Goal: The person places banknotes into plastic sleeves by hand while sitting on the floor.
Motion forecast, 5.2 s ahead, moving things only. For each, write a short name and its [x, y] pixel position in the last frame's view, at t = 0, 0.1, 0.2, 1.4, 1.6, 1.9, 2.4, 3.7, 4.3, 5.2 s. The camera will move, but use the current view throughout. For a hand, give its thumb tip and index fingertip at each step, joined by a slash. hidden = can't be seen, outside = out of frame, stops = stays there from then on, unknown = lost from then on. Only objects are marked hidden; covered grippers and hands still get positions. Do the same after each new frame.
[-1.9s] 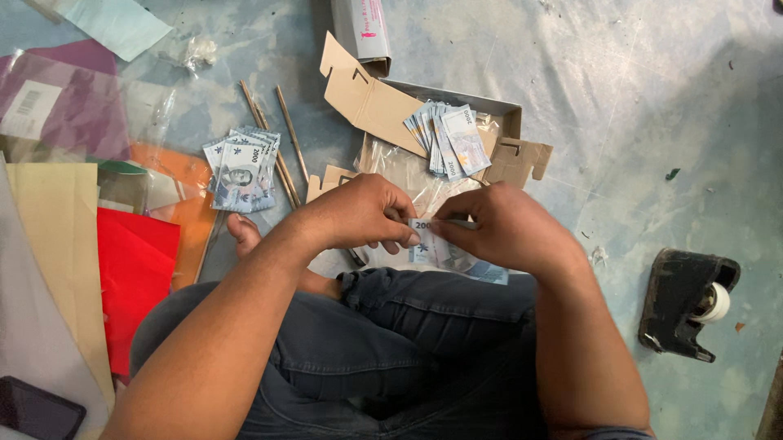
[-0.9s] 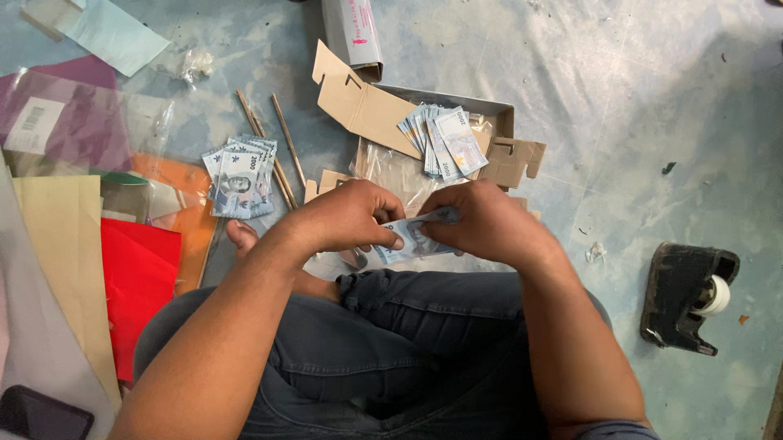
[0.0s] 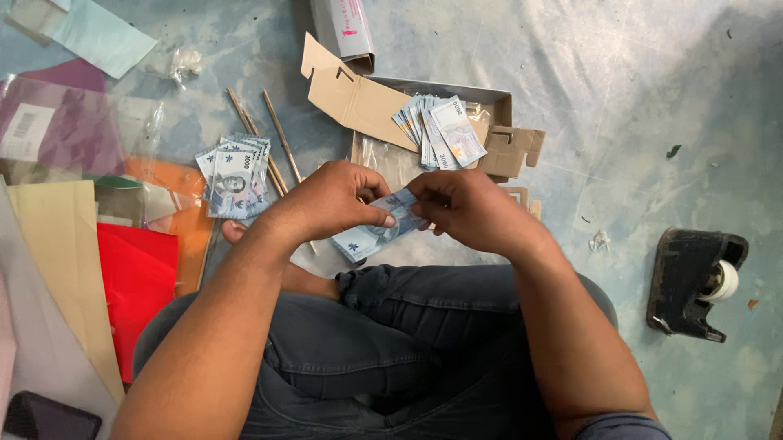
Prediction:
blue 2000 banknote: [379, 226] [377, 221] [378, 218] [361, 223] [371, 216] [382, 201] [388, 176] [387, 202] [402, 241] outside
clear plastic sleeve: [374, 229] [373, 224] [376, 220] [363, 220] [373, 214] [387, 198] [392, 172] [387, 202] [402, 241] outside
left hand: [391, 221]/[391, 211] [390, 218]/[391, 208] [389, 213]/[391, 202] [398, 191]/[398, 150] [404, 193]/[404, 145] [391, 190]/[394, 132] [397, 163]/[393, 116] [402, 175]/[405, 141] [402, 206]/[413, 188] [500, 437]/[509, 391]
right hand: [421, 211]/[410, 203] [424, 212]/[417, 200] [417, 207]/[414, 189] [396, 208]/[404, 190] [404, 196]/[407, 185] [418, 173]/[433, 131] [419, 163]/[447, 110] [440, 163]/[431, 139] [547, 174]/[554, 127] [707, 312]/[707, 311]

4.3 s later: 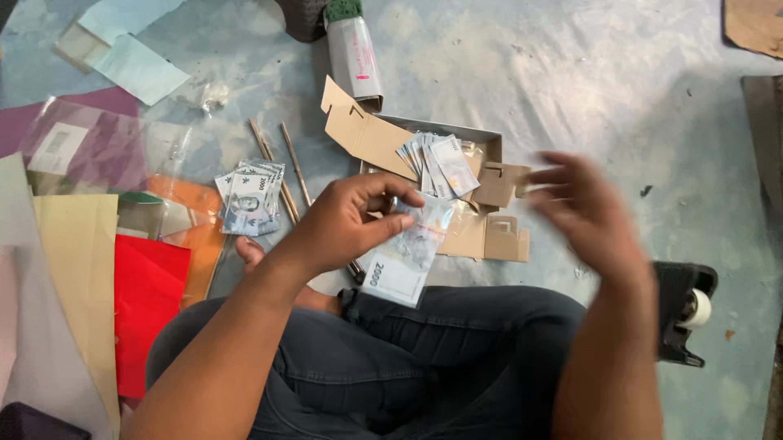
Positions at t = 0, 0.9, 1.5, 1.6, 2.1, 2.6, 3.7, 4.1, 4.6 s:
blue 2000 banknote: [409, 249] outside outside outside outside outside [234, 122] [258, 176] [256, 183]
clear plastic sleeve: [409, 249] outside outside outside outside outside [234, 122] [258, 176] [256, 183]
blue 2000 banknote: [454, 166] [454, 166] [454, 166] [454, 166] [454, 166] [454, 166] [449, 174] [450, 173] [466, 156]
left hand: [410, 219]/[420, 204] [495, 417]/[503, 376] outside/[528, 431] outside outside outside [236, 130]/[224, 124] [268, 211]/[266, 198] [312, 149]/[303, 136]
right hand: [533, 199]/[538, 160] [686, 339]/[686, 340] [677, 372]/[678, 371] [676, 360]/[676, 362] outside/[546, 436] [477, 438]/[515, 402] [461, 172]/[476, 156] [457, 178]/[473, 162] [468, 166]/[472, 157]

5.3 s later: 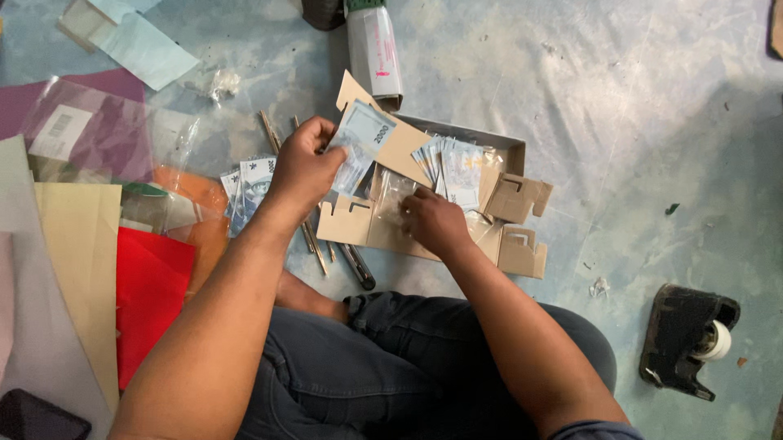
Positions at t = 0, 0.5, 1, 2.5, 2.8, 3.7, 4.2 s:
blue 2000 banknote: [360, 147] [377, 179] [444, 260] [503, 186] [519, 184] [486, 187] [491, 184]
clear plastic sleeve: [398, 202] [439, 213] [427, 245] [411, 205] [408, 213] [405, 203] [393, 213]
left hand: [344, 152]/[345, 138] [371, 182]/[386, 174] [432, 276]/[433, 268] [409, 200]/[411, 189] [417, 217]/[414, 186] [414, 205]/[399, 183] [411, 196]/[402, 202]
right hand: [409, 218]/[403, 212] [464, 177]/[456, 176] [434, 216]/[428, 212] [495, 197]/[504, 194] [514, 191]/[523, 201] [479, 209]/[506, 169] [496, 193]/[499, 195]

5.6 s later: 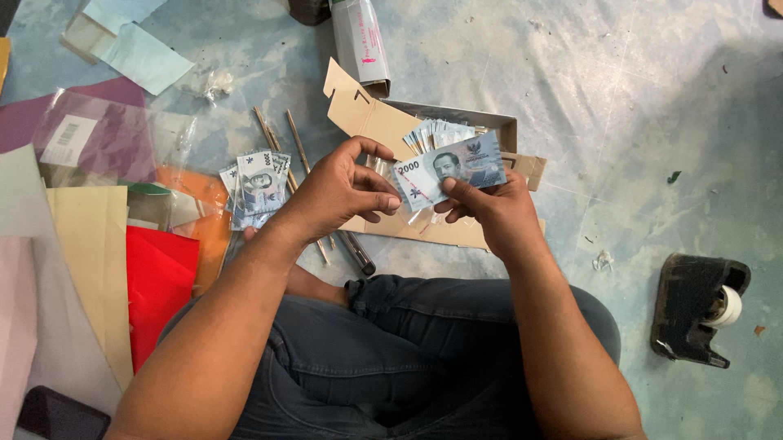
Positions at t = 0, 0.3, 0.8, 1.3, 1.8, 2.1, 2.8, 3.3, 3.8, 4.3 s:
blue 2000 banknote: [449, 170] [441, 184] [424, 189] [416, 204] [386, 220] [378, 223] [371, 224] [376, 227] [398, 197] [411, 178]
clear plastic sleeve: [385, 186] [385, 195] [386, 204] [391, 211] [383, 220] [379, 221] [374, 219] [378, 222] [404, 188] [411, 178]
left hand: [398, 207]/[392, 158] [398, 212]/[394, 165] [396, 211]/[390, 162] [391, 219]/[387, 168] [393, 217]/[390, 166] [391, 209]/[386, 161] [399, 191]/[387, 157] [406, 191]/[396, 153] [399, 184]/[385, 138] [397, 179]/[396, 177]
right hand: [444, 183]/[452, 178] [439, 197]/[444, 192] [419, 202]/[423, 203] [439, 197]/[439, 191] [424, 208]/[424, 197] [420, 211]/[419, 200] [403, 221]/[409, 199] [414, 207]/[413, 197] [424, 193]/[462, 166] [431, 183]/[428, 179]

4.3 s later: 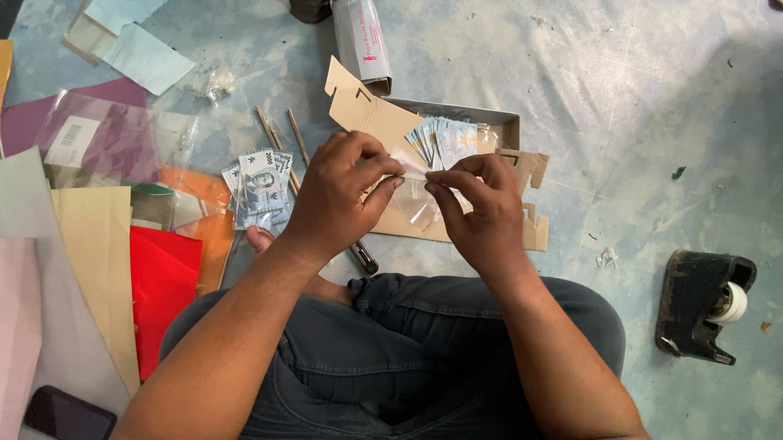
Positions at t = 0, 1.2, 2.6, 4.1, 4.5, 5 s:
blue 2000 banknote: [412, 175] [436, 156] [541, 336] outside outside outside
clear plastic sleeve: [412, 175] [436, 156] [541, 336] outside outside outside
left hand: [398, 176]/[397, 174] [396, 185]/[378, 152] [469, 333]/[492, 278] outside outside outside
right hand: [432, 179]/[429, 175] [439, 185]/[454, 152] [728, 351]/[748, 360] outside outside outside

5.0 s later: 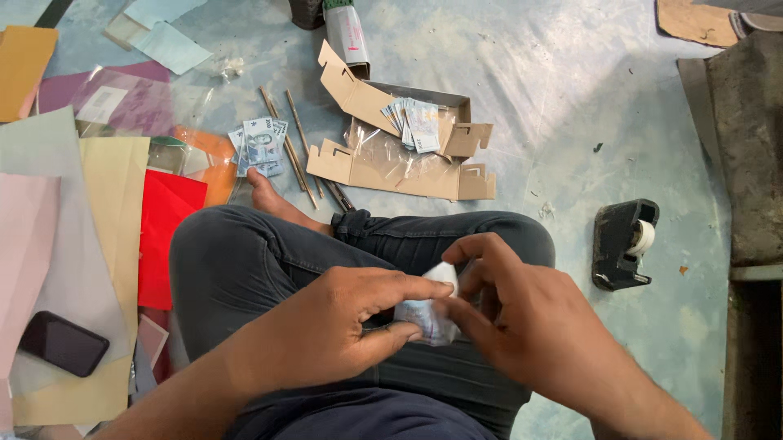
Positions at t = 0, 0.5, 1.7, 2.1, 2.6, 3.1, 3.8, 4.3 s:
blue 2000 banknote: [428, 308] [422, 307] [260, 83] [260, 149] [238, 134] [237, 124] [242, 131] [242, 131]
clear plastic sleeve: [428, 308] [422, 307] [260, 83] [260, 149] [238, 134] [237, 124] [242, 131] [242, 131]
blue 2000 banknote: [423, 126] [423, 126] [423, 126] [423, 126] [423, 126] [426, 131] [430, 130] [449, 86]
clear plastic sleeve: hidden hidden hidden hidden hidden hidden [385, 152] [353, 94]
left hand: [416, 332]/[448, 290] [391, 328]/[429, 289] [240, 93]/[239, 85] [225, 135]/[235, 130] [213, 141]/[212, 137] [276, 130]/[262, 126] [390, 167]/[389, 165] [356, 82]/[347, 69]
right hand: [445, 307]/[452, 266] [415, 311]/[397, 257] [423, 104]/[429, 100] [419, 97]/[422, 98] [445, 115]/[455, 116] [427, 149]/[449, 132] [426, 147]/[441, 143] [444, 99]/[444, 100]

